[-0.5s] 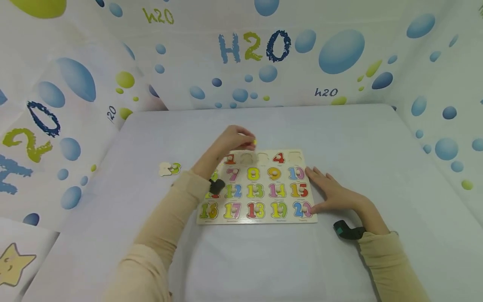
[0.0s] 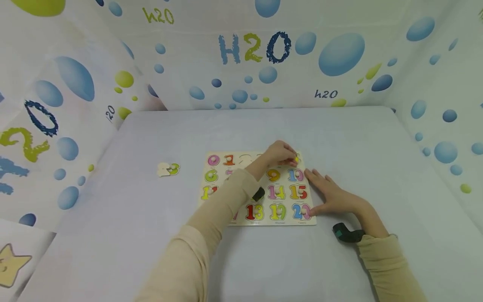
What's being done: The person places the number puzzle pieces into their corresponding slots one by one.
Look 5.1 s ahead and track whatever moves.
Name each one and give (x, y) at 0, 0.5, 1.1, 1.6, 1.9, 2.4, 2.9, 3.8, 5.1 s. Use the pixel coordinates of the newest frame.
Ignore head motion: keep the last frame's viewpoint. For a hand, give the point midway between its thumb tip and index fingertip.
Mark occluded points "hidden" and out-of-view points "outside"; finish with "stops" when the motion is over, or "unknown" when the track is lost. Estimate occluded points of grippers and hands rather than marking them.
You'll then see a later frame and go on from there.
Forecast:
green number 3 puzzle piece: (174, 169) (174, 169) (174, 169) (174, 169) (175, 169) (192, 158) (258, 156) (262, 159) (262, 159)
left hand: (290, 156) (293, 158) (282, 148) unknown

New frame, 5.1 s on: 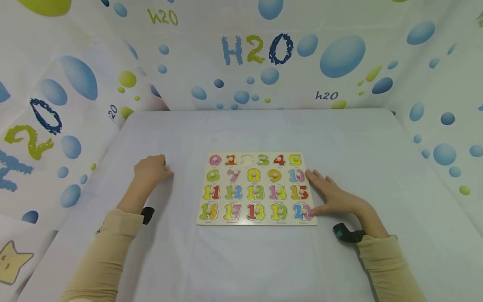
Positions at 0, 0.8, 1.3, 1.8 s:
blue number 2 puzzle piece with a plain wooden back: hidden (208, 155) (248, 158) (249, 160)
left hand: (162, 170) (202, 150) (238, 153) (237, 155)

